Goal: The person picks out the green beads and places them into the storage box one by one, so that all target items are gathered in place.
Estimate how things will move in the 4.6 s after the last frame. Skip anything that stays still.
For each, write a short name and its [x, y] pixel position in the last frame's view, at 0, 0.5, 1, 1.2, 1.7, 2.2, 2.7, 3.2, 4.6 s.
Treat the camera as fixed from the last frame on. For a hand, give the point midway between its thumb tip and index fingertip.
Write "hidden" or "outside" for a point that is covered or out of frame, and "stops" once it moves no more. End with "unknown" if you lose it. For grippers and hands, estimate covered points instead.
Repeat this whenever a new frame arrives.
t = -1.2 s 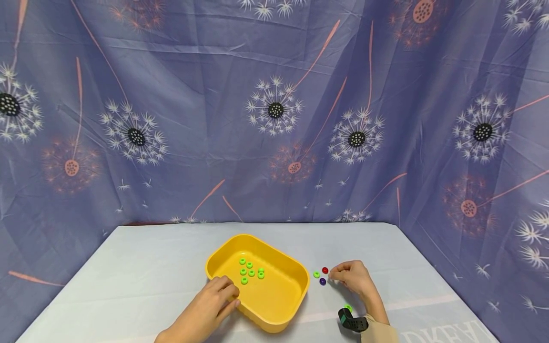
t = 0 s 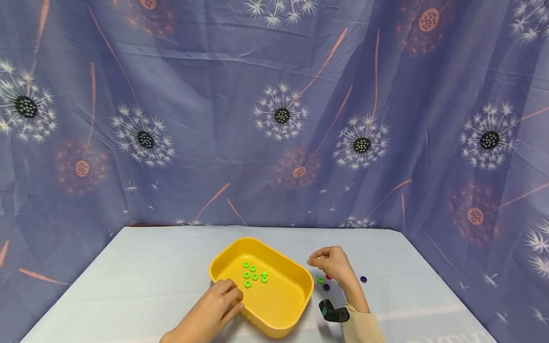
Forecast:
right hand: [310, 263] [276, 254] [257, 260] [254, 262] [250, 274] [249, 281] [250, 284] [250, 272] [311, 273]

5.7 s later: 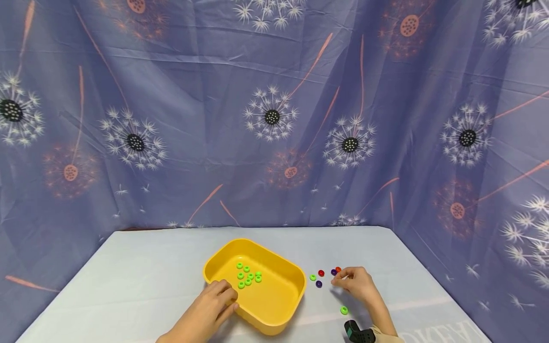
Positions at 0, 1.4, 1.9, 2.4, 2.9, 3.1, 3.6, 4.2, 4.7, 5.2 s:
right hand: [335, 286] [345, 312] [346, 313] [345, 313] [342, 307] [340, 298] [312, 266] [262, 256] [247, 270] [246, 275]

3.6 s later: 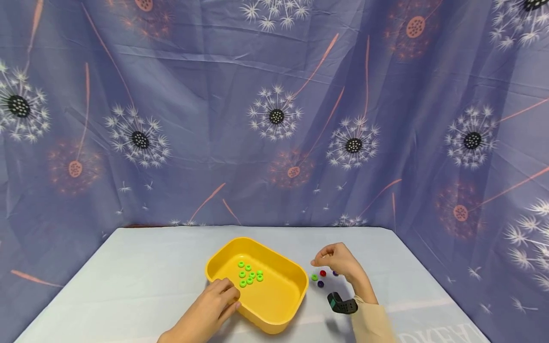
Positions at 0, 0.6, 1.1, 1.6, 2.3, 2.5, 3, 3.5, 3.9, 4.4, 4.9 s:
right hand: [314, 266] [264, 255] [249, 269] [248, 274] [248, 274] [249, 271] [256, 262] [281, 250] [303, 252] [309, 260] [309, 269]

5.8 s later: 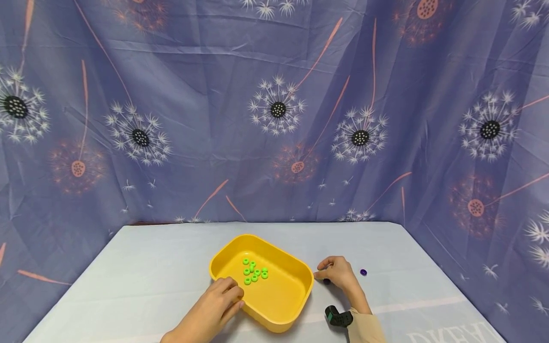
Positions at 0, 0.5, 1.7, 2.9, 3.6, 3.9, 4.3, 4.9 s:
green bead: [320, 272] [321, 271] [322, 269] [282, 239] [247, 255] stops
right hand: [318, 276] [321, 278] [323, 273] [279, 242] [246, 260] [245, 262] stops

